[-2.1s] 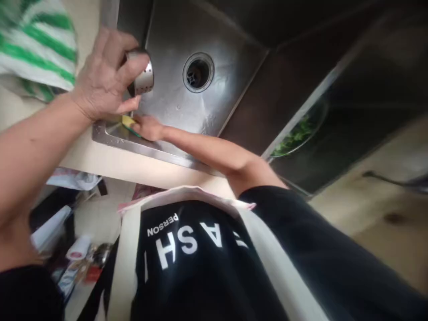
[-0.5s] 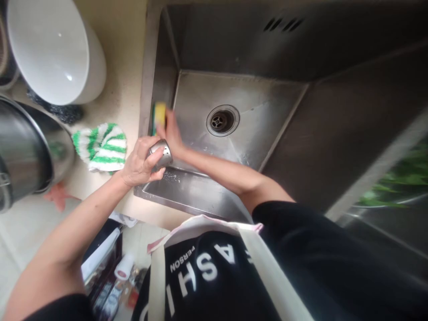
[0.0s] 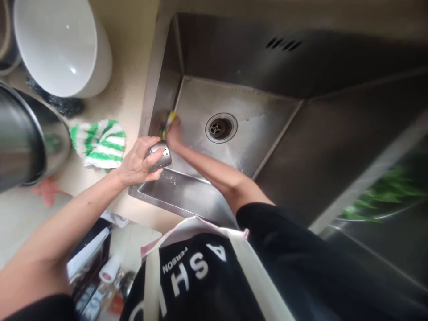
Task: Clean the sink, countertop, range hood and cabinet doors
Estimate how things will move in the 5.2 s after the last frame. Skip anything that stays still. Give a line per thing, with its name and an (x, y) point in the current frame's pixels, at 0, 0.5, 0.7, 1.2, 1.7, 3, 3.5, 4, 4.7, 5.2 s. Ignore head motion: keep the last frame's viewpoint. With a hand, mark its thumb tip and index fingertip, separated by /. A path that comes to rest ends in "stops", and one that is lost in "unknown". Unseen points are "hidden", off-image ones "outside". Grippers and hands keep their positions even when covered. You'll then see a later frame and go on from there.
yellow and green sponge: (169, 120) (165, 187) (158, 188) (185, 171) (214, 152) (195, 153) (195, 153) (195, 153) (195, 153) (289, 137)
metal drain strainer cup: (160, 156) (166, 152) (167, 153) (164, 153) (163, 152) (160, 149) (157, 142) (155, 141) (160, 145) (159, 144)
left hand: (161, 170)/(164, 154) (168, 171)/(165, 148) (169, 176)/(168, 151) (165, 166)/(163, 146) (165, 168)/(168, 153) (160, 158)/(165, 147) (159, 150)/(161, 137) (158, 150)/(159, 137) (161, 157)/(163, 141) (160, 156)/(160, 141)
right hand: (154, 126)/(155, 114) (161, 184)/(157, 181) (154, 183)/(148, 179) (180, 150)/(175, 148) (218, 151)/(215, 145) (207, 136)/(207, 132) outside unknown

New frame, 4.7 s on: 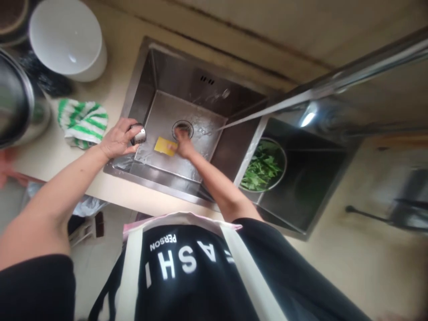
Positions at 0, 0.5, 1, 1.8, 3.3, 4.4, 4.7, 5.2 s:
yellow and green sponge: (165, 146) (219, 130) (223, 119) (250, 78) (231, 92) (155, 88) (167, 101) (159, 157)
left hand: (138, 145)/(140, 131) (137, 143)/(138, 131) (138, 142)/(139, 127) (137, 144)/(140, 131) (137, 147)/(142, 135) (139, 153)/(142, 140) (139, 153)/(142, 141) (141, 153)/(145, 136)
right hand: (173, 135)/(175, 128) (218, 130)/(213, 124) (222, 112)/(218, 119) (232, 82)/(248, 74) (239, 89)/(231, 96) (156, 95)/(153, 89) (165, 108)/(167, 101) (161, 164)/(155, 161)

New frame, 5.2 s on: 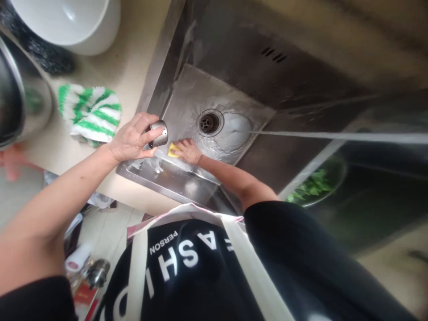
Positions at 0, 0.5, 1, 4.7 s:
yellow and green sponge: (174, 150) (230, 132) (280, 116) (337, 79)
metal drain strainer cup: (158, 134) (155, 133) (157, 129) (150, 129)
left hand: (155, 151)/(162, 133) (154, 146)/(160, 130) (155, 143)/(163, 122) (150, 138)/(152, 123)
right hand: (175, 156)/(169, 151) (227, 138)/(233, 130) (276, 117)/(265, 128) (328, 96)/(357, 77)

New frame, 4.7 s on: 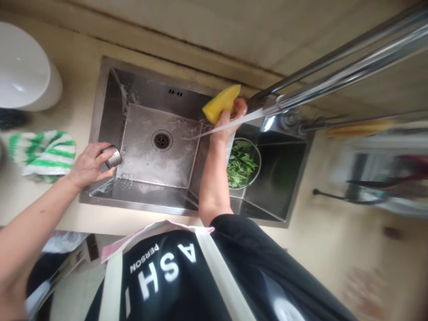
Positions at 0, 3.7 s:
yellow and green sponge: (221, 103) (173, 139)
right hand: (223, 113)/(229, 101) (174, 124)/(172, 129)

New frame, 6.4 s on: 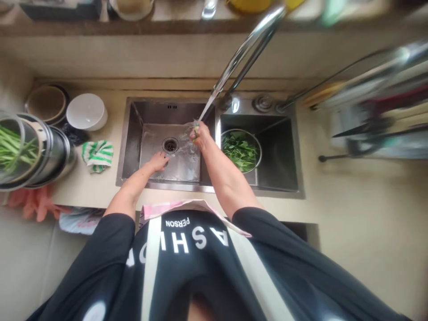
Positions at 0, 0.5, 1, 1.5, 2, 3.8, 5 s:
yellow and green sponge: (195, 133) (194, 127) (197, 127) (201, 127) (191, 121) (177, 144) hidden
left hand: (162, 168)/(167, 162) (166, 178)/(168, 170) (198, 118)/(199, 119) (186, 119)/(184, 119) (193, 109)/(191, 112) (180, 147)/(176, 141) (174, 55)/(166, 58)

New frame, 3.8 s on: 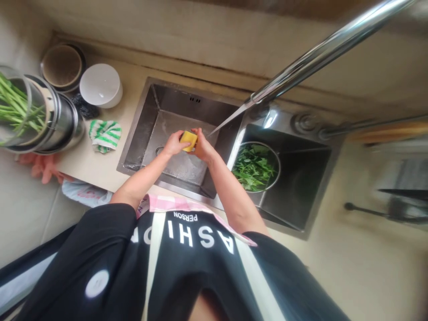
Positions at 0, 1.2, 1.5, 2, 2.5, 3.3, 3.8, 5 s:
metal drain strainer cup: (160, 152) (160, 152) (160, 152) (160, 152) (185, 139) (182, 140) stops
green and white striped cloth: (104, 136) (104, 136) (104, 136) (104, 136) (104, 136) (112, 135) (178, 99) (140, 115)
chrome faucet handle: (270, 119) (276, 110) (269, 115) (266, 123) stops
left hand: (191, 144)/(188, 137) (213, 34)/(203, 34) (133, 145)/(129, 141) (126, 159)/(119, 151) (130, 160)/(126, 153) (128, 162)/(125, 155) (128, 163)/(125, 156) (126, 166)/(122, 158)
right hand: (195, 127)/(189, 130) (240, 127)/(253, 113) (240, 141)/(249, 131) (174, 162)/(171, 153) (186, 144)/(186, 146) (99, 135)/(96, 135) (179, 97)/(178, 89) (145, 121)/(141, 117)

